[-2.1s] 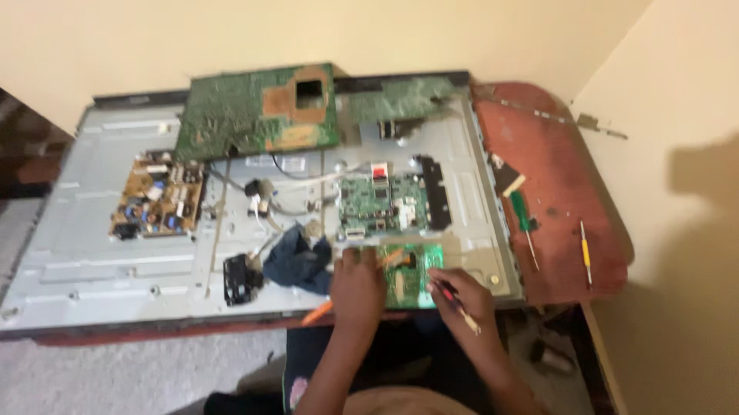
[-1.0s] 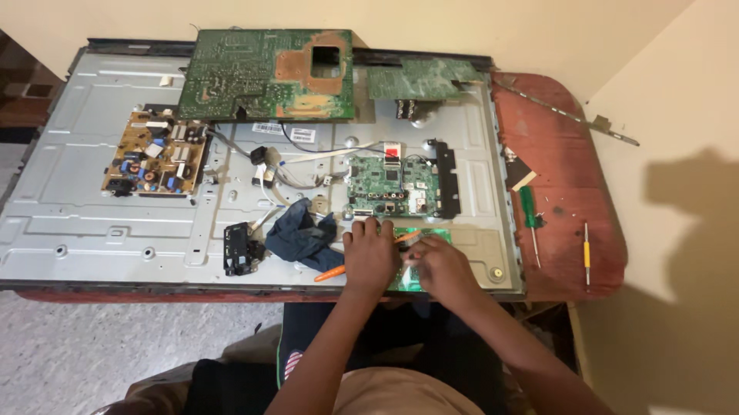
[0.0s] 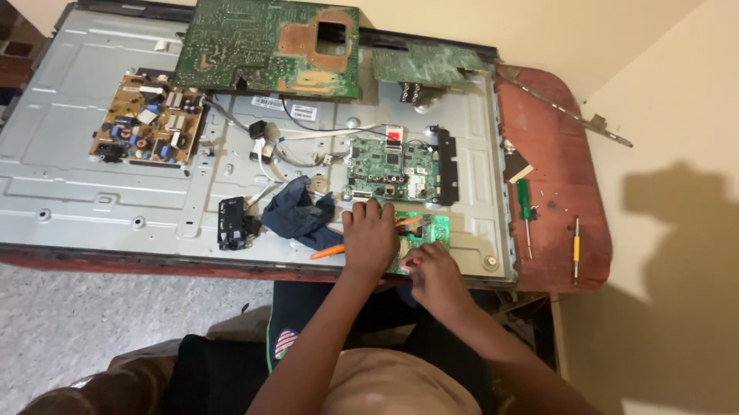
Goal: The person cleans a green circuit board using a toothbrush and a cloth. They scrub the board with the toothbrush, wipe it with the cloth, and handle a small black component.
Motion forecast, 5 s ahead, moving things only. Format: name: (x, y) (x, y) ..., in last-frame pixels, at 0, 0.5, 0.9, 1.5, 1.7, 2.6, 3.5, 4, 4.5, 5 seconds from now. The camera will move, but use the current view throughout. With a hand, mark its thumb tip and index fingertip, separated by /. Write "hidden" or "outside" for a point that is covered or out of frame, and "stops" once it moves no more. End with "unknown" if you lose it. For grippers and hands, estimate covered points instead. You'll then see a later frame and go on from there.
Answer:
orange toothbrush: (366, 237) (366, 237) (366, 236) (388, 243) (405, 316) outside outside (406, 319) (385, 329) (383, 328)
red and black metal scraper tool: (413, 263) (412, 261) (408, 264) hidden hidden (571, 381) outside (552, 297) (478, 305) (466, 310)
left hand: (387, 225)/(385, 212) (386, 222)/(384, 214) (389, 226)/(384, 214) (394, 246)/(400, 229) (438, 302)/(447, 288) outside outside (432, 321)/(446, 288) (434, 320)/(437, 283) (423, 316)/(434, 280)
right hand: (417, 270)/(408, 265) (412, 267)/(404, 261) (414, 280)/(409, 274) (479, 280)/(471, 276) (504, 302)/(492, 295) outside outside (516, 290)/(503, 286) (458, 300)/(464, 290) (453, 295)/(460, 285)

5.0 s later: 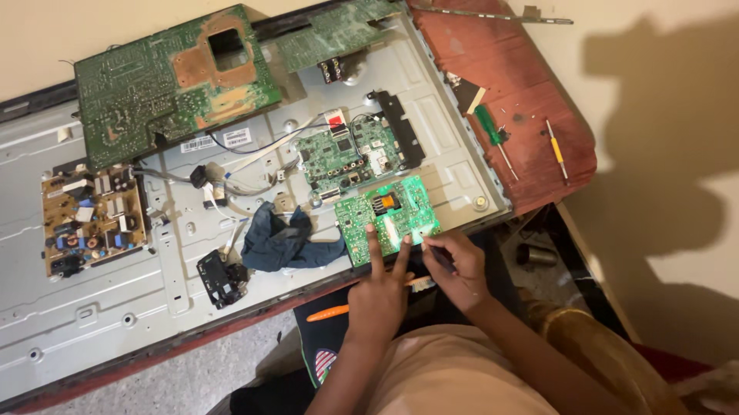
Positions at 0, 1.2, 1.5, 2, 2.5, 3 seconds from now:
orange toothbrush: (369, 300) (369, 295) (373, 304) (369, 296) (375, 262) (390, 241)
red and black metal scraper tool: (443, 258) (466, 246) (482, 224) hidden hidden hidden
small bright green circuit board: (387, 220) (387, 220) (387, 220) (387, 220) (416, 234) (397, 236)
left hand: (405, 276)/(406, 238) (389, 275)/(413, 239) (402, 279)/(402, 243) (381, 288)/(384, 288) (403, 251)/(403, 225) (393, 232)/(388, 219)
right hand: (427, 248)/(430, 237) (467, 246)/(450, 236) (467, 240)/(450, 237) (495, 271)/(485, 273) (582, 294)/(592, 300) (594, 320)/(605, 340)

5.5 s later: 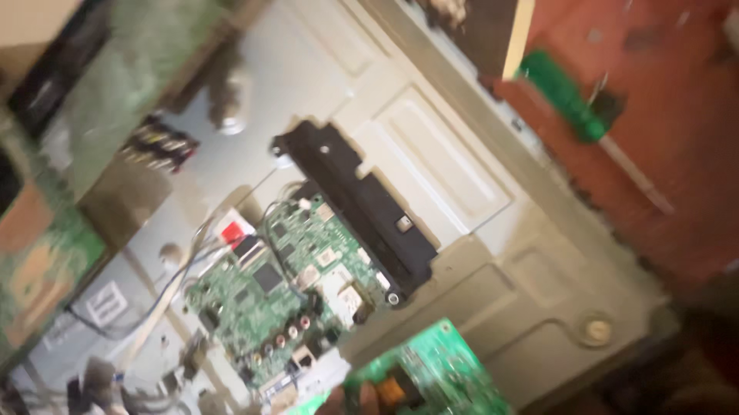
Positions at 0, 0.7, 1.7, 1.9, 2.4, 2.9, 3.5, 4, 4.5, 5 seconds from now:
small bright green circuit board: (410, 386) outside outside outside outside outside outside outside outside outside
left hand: (372, 383)/(341, 348) outside outside outside outside/(237, 410) outside outside outside/(230, 411) (257, 410)/(233, 403) (259, 404)/(236, 391)
right hand: (488, 307)/(485, 306) outside outside outside outside outside outside outside outside outside

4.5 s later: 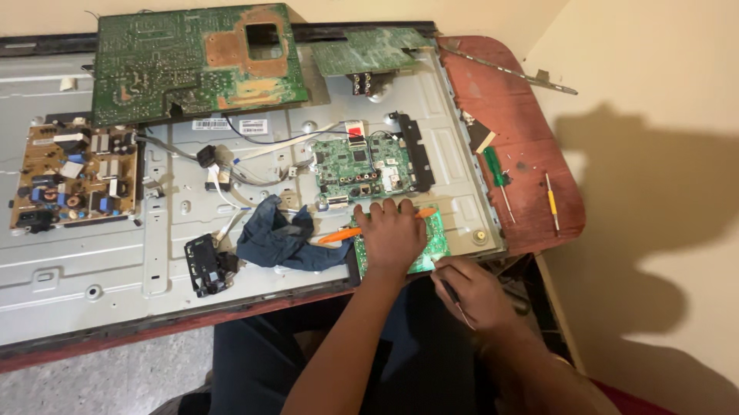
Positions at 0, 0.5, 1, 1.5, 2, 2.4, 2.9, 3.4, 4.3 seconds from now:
orange toothbrush: (378, 227) (379, 226) (379, 226) (380, 227) (378, 225) (375, 230) (380, 231) (410, 318) (481, 283)
red and black metal scraper tool: (451, 294) (459, 269) (453, 273) (466, 292) (440, 247) (483, 274) (466, 299) (430, 313) (500, 276)
left hand: (416, 219)/(402, 214) (417, 218)/(404, 212) (418, 217)/(404, 210) (418, 218)/(404, 212) (416, 219)/(405, 213) (411, 218)/(400, 213) (409, 215)/(403, 190) (419, 312)/(401, 277) (400, 310)/(402, 263)
right hand: (435, 284)/(435, 272) (436, 270)/(434, 259) (434, 269)/(435, 261) (449, 283)/(443, 270) (433, 256)/(440, 256) (448, 261)/(443, 261) (457, 320)/(438, 320) (430, 343)/(418, 328) (483, 289)/(468, 298)

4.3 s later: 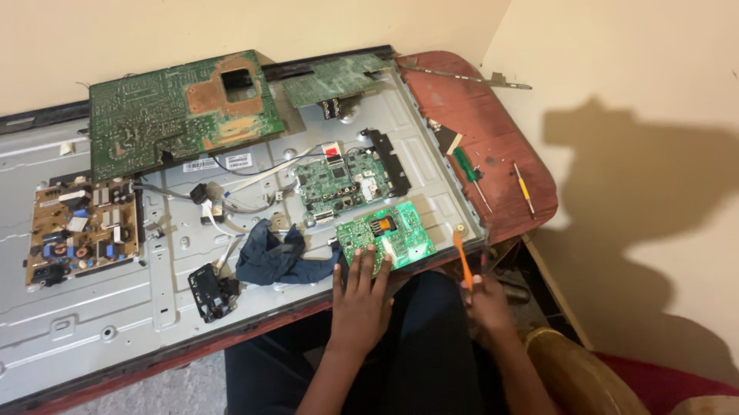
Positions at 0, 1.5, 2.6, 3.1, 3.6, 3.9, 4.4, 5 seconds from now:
orange toothbrush: (468, 274) (410, 288) (423, 287) (419, 276) (444, 280) (386, 300) (387, 324) (358, 309)
red and black metal scraper tool: (484, 265) (430, 283) (434, 278) (427, 259) (461, 273) (406, 299) (403, 318) (456, 300)
small bright green circuit board: (385, 240) (385, 240) (372, 223) (377, 223) (380, 253) (385, 255) stops
left hand: (389, 304)/(385, 259) (382, 299)/(381, 259) (347, 253)/(356, 235) (353, 257)/(364, 236) (363, 301)/(375, 272) (405, 288)/(420, 288) (403, 293)/(412, 283) (388, 305)/(381, 270)
right hand: (469, 280)/(458, 290) (430, 297)/(420, 310) (436, 295)/(426, 304) (427, 274)/(420, 286) (452, 285)/(440, 291) (414, 315)/(403, 327) (408, 336)/(402, 329) (440, 299)/(445, 287)

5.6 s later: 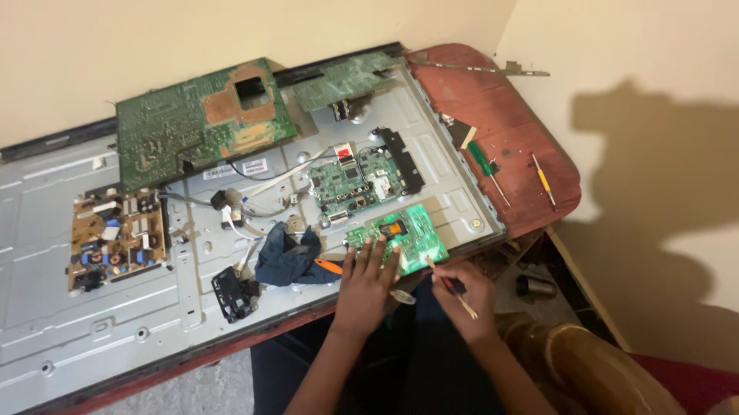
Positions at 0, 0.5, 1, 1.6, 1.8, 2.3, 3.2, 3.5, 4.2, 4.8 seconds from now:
red and black metal scraper tool: (451, 287) (451, 282) (459, 258) (445, 296) (441, 277) (437, 294) (443, 291) (459, 279) (457, 275) (433, 285)
right hand: (433, 280)/(436, 269) (436, 276)/(439, 265) (446, 266)/(441, 258) (429, 283)/(432, 274) (430, 277)/(433, 267) (424, 285)/(427, 276) (431, 286)/(431, 276) (439, 280)/(440, 270) (437, 270)/(440, 261) (413, 286)/(416, 275)

